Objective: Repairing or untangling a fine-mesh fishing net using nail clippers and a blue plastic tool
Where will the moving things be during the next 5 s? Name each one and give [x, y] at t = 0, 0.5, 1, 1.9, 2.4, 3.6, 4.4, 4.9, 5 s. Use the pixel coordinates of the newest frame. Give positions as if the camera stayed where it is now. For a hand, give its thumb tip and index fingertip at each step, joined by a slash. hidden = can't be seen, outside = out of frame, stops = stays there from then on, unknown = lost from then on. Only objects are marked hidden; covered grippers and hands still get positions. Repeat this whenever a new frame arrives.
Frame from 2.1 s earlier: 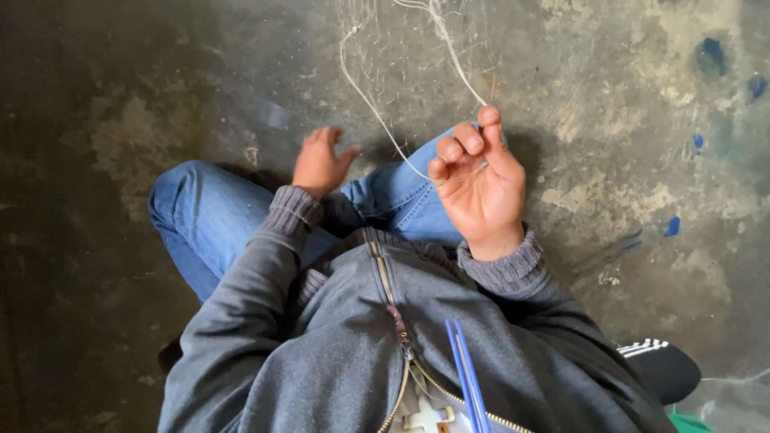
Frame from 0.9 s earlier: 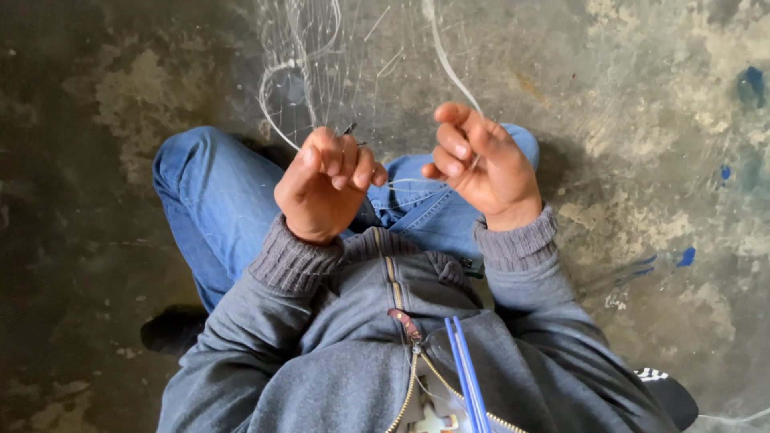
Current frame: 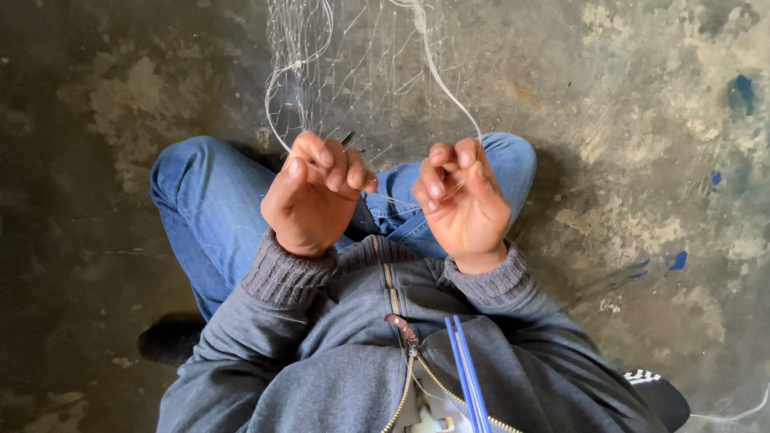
white fine-mesh fishing net with edge cord: [367, 78] [372, 75] [424, 78] [405, 69] [406, 76] [420, 69] [426, 74] stops
blue plastic netting needle: [467, 378] [467, 378] [486, 386] [398, 175] [413, 193] [372, 162] [287, 166] [391, 272] [452, 304]
left hand: [298, 165]/[325, 166] [310, 170]/[335, 150] [470, 412]/[490, 407] [417, 196]/[413, 190] [428, 224]/[417, 202] [392, 189]/[402, 188] [312, 189]/[319, 186] [378, 278]/[393, 281] [440, 311]/[436, 312]
right hand: [475, 165]/[466, 164] [446, 167]/[473, 174] [448, 167]/[474, 173] [435, 202]/[449, 190] [435, 194]/[427, 186] [433, 193]/[418, 182] [454, 196]/[451, 197] [467, 165]/[481, 161] [458, 163]/[478, 161]

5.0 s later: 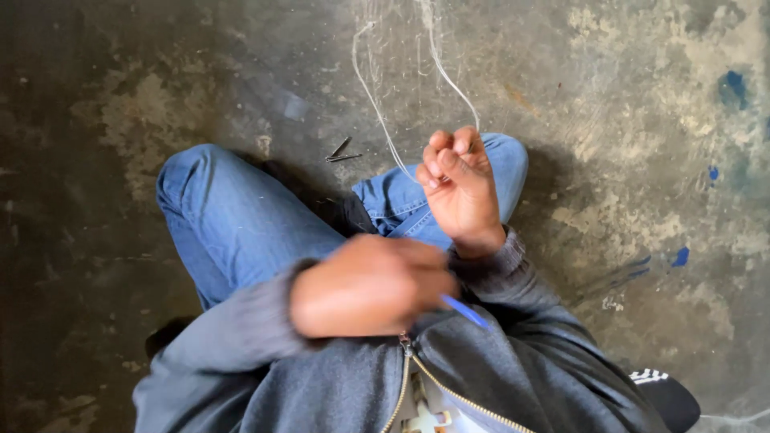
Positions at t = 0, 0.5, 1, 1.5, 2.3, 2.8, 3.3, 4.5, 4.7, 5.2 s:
white fine-mesh fishing net with edge cord: [411, 75] [396, 73] [390, 73] [401, 73] [415, 82] [412, 80] [412, 81] [409, 84] [410, 85] [398, 81]
blue plastic netting needle: [448, 301] [388, 186] [370, 192] [268, 218] [173, 222] [155, 213] [150, 207] [459, 312] [429, 298] [380, 224]
left hand: [426, 297]/[421, 297] [425, 181]/[422, 173] [407, 189]/[405, 184] [271, 225]/[297, 211] [153, 228]/[214, 226] [137, 219]/[199, 219] [134, 210]/[194, 213] [446, 331]/[472, 319] [422, 293]/[424, 296] [380, 231]/[395, 201]
right hand: [442, 157]/[461, 155] [421, 187]/[461, 180] [427, 180]/[459, 178] [438, 166]/[466, 169] [448, 176]/[475, 176] [448, 175]/[475, 175] [447, 176]/[474, 176] [426, 196]/[465, 198] stops

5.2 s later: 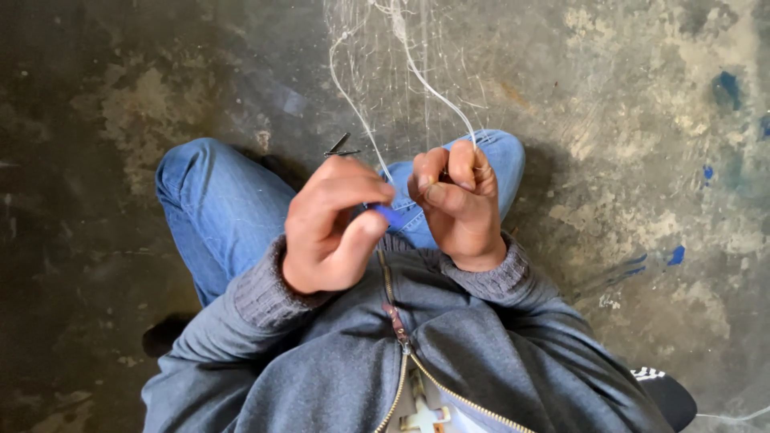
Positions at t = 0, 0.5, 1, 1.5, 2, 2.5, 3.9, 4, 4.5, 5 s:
white fine-mesh fishing net with edge cord: [397, 75] [397, 73] [385, 74] [388, 74] [389, 73] [392, 73] [418, 76] [429, 74] [430, 74] [409, 63]
blue plastic netting needle: [378, 212] [172, 255] [336, 256] [390, 271] [390, 189] [386, 181] [354, 276] [404, 294] [395, 153] [447, 184]
left hand: [378, 218]/[393, 189] [236, 251]/[233, 242] [342, 251]/[374, 252] [393, 294]/[418, 257] [395, 190]/[390, 177] [396, 178]/[391, 173] [353, 283]/[369, 267] [395, 301]/[416, 284] [381, 155]/[397, 144] [434, 197]/[447, 169]
right hand: [422, 192]/[467, 192] [427, 191]/[463, 186] [419, 190]/[455, 185] [400, 204]/[449, 199] [422, 215]/[443, 204] [436, 203]/[446, 197] [421, 177]/[463, 180] [418, 178]/[463, 179] [461, 156]/[475, 178] [443, 160]/[462, 186]

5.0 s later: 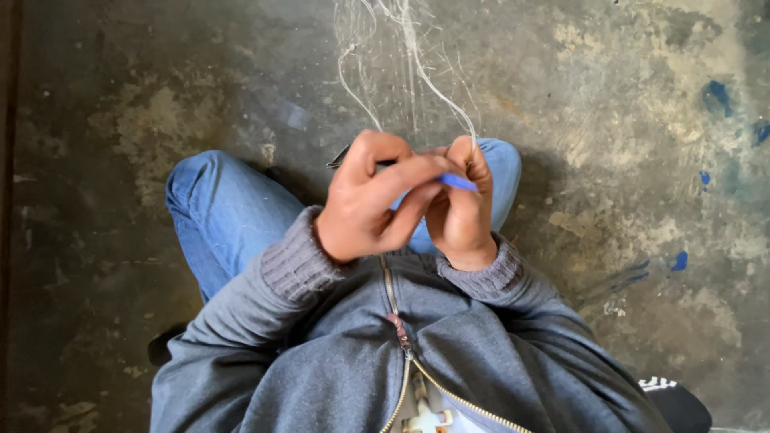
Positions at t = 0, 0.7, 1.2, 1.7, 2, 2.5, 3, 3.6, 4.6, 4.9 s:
white fine-mesh fishing net with edge cord: [403, 72] [425, 75] [448, 58] [452, 54] [453, 52] [452, 54] [438, 56] [452, 67] [449, 59] [441, 56]
blue plastic netting needle: [439, 178] [399, 281] [437, 117] [450, 120] [442, 89] [428, 94] [438, 192] [448, 291] [436, 144] [443, 161]
left hand: [427, 191]/[439, 164] [402, 282]/[411, 286] [419, 111]/[428, 110] [434, 114]/[441, 117] [430, 90]/[438, 90] [419, 95]/[426, 93] [445, 144]/[439, 148] [444, 327]/[462, 320] [441, 146]/[450, 134] [452, 161]/[457, 158]
right hand: [437, 161]/[456, 186] [474, 170]/[491, 177] [499, 224]/[510, 213] [493, 225]/[507, 214] [483, 226]/[500, 215] [485, 232]/[500, 218] [494, 230]/[503, 217] [521, 179]/[529, 180] [472, 203]/[495, 191] [497, 195]/[488, 192]

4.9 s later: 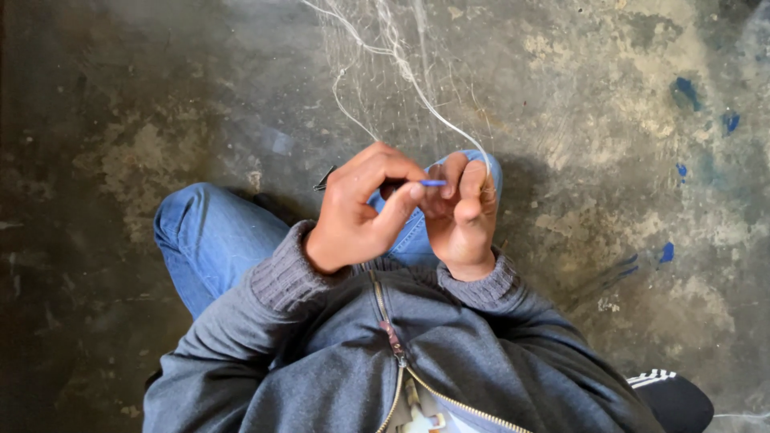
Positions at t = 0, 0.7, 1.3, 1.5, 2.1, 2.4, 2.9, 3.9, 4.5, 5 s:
white fine-mesh fishing net with edge cord: [407, 82] [414, 93] [409, 100] [410, 101] [400, 99] [411, 89] [421, 82] [388, 81] [398, 86] [419, 75]
blue plastic netting needle: [415, 183] [333, 307] [398, 281] [404, 285] [422, 291] [442, 300] [495, 317] [402, 231] [383, 306] [410, 317]
left hand: [423, 183]/[428, 180] [344, 309]/[361, 302] [403, 289]/[414, 289] [409, 292]/[420, 293] [424, 297]/[433, 301] [446, 307]/[454, 309] [469, 325]/[495, 314] [391, 228]/[406, 222] [375, 310]/[386, 312] [395, 298]/[422, 285]
right hand: [471, 210]/[465, 206] [490, 189]/[478, 203] [494, 216]/[471, 230] [493, 218]/[471, 231] [486, 213]/[469, 227] [455, 217]/[474, 218] [442, 194]/[471, 207] [433, 188]/[456, 196] [423, 214]/[465, 210] [443, 178]/[461, 193]

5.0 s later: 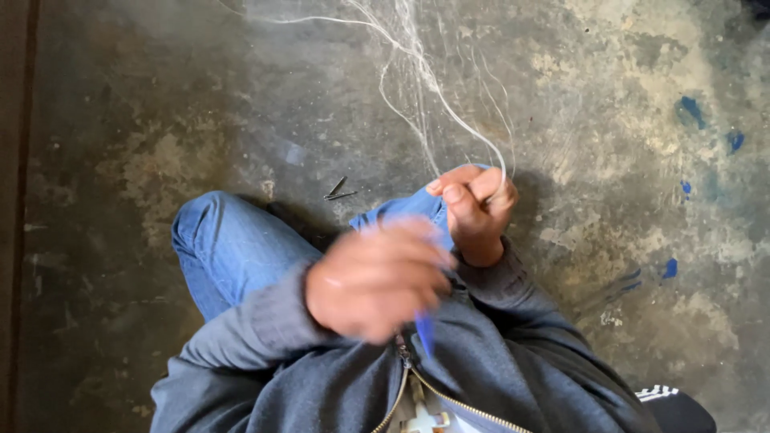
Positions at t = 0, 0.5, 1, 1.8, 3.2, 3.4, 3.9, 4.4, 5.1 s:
white fine-mesh fishing net with edge cord: [433, 90] [404, 90] [418, 90] [399, 86] [365, 79] [374, 89] [402, 101] [398, 103] [371, 108]
blue plastic netting needle: [422, 322] [414, 193] [271, 291] [363, 178] [345, 200] [343, 204] [382, 210] [384, 203] [246, 184]
left hand: [409, 304]/[434, 293] [399, 197]/[409, 178] [308, 300]/[316, 292] [359, 174]/[371, 173] [340, 197]/[350, 193] [337, 196]/[344, 194] [378, 212]/[377, 205] [376, 206]/[380, 187] [255, 196]/[252, 176]
right hand: [454, 189]/[471, 204] [443, 187]/[465, 202] [495, 176]/[492, 190] [511, 161]/[499, 188] [453, 158]/[443, 171] [445, 162]/[435, 173] [461, 186]/[447, 193] [453, 196]/[437, 203] [450, 197]/[445, 206]

